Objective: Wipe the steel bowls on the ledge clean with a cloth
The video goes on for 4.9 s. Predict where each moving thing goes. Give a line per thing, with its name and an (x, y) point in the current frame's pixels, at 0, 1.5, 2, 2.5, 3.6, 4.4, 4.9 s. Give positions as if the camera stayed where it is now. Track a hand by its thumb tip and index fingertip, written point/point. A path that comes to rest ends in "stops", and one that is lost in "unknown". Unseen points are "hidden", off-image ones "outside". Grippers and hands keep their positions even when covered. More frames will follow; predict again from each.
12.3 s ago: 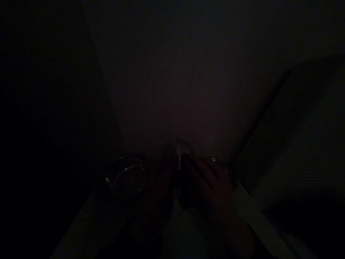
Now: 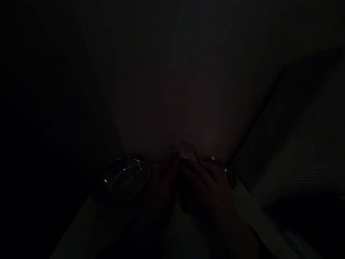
dark cloth: (187, 191) (190, 191) (191, 192) (188, 189) (179, 187) (184, 189) (186, 189)
left hand: (181, 159)/(183, 159) (184, 161)/(187, 166) (184, 159)/(188, 168) (183, 157)/(187, 163) (174, 156)/(175, 159) unknown
right hand: (190, 180)/(182, 166) (195, 175)/(187, 160) (195, 176)/(188, 161) (195, 178)/(186, 161) (184, 184)/(177, 165) (189, 181)/(182, 163) (190, 179)/(183, 161)

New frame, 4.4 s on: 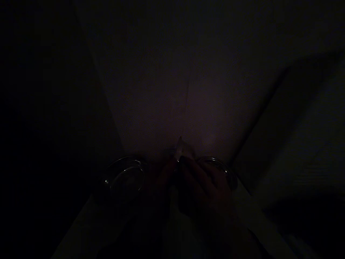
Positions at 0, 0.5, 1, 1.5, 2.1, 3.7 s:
right hand: (189, 182)/(182, 164) (190, 180)/(183, 162) (190, 183)/(181, 165) (191, 181)/(182, 165) (195, 177)/(186, 159) (191, 183)/(180, 170)

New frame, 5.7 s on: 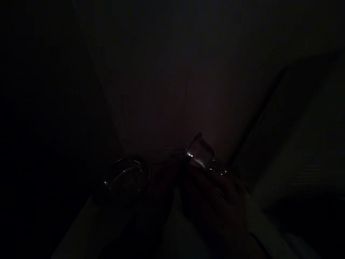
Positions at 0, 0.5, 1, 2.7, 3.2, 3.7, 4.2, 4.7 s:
small steel bowl: hidden hidden (191, 160) (178, 162) (183, 161) (187, 161) (190, 162) (189, 165)
dark cloth: (189, 191) (191, 188) (190, 195) (178, 187) (183, 193) (186, 195) (190, 195) (193, 196)
right hand: (192, 193)/(182, 180) (187, 202)/(175, 190) (195, 186)/(187, 172) (184, 191)/(173, 182) (187, 189)/(180, 176) (189, 187)/(180, 175) (193, 185)/(185, 170) (198, 178)/(190, 164)

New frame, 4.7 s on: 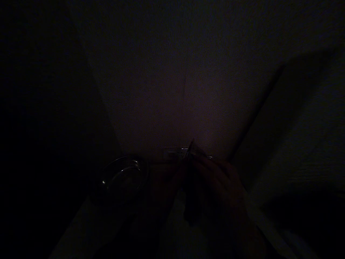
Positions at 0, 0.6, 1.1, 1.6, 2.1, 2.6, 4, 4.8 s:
small steel bowl: (190, 162) (191, 165) (190, 167) (189, 168) (188, 172) (189, 172) (187, 168) (186, 164)
left hand: (187, 164)/(193, 164) (189, 169)/(194, 167) (187, 165)/(191, 168) (187, 165)/(191, 165) (187, 168)/(190, 168) (186, 167)/(189, 169) (183, 164)/(187, 164) (181, 160)/(183, 164)
right hand: (199, 175)/(191, 161) (204, 169)/(197, 159) (200, 174)/(193, 162) (201, 170)/(195, 159) (201, 167)/(195, 158) (202, 167)/(196, 158) (201, 170)/(194, 159) (196, 175)/(190, 163)

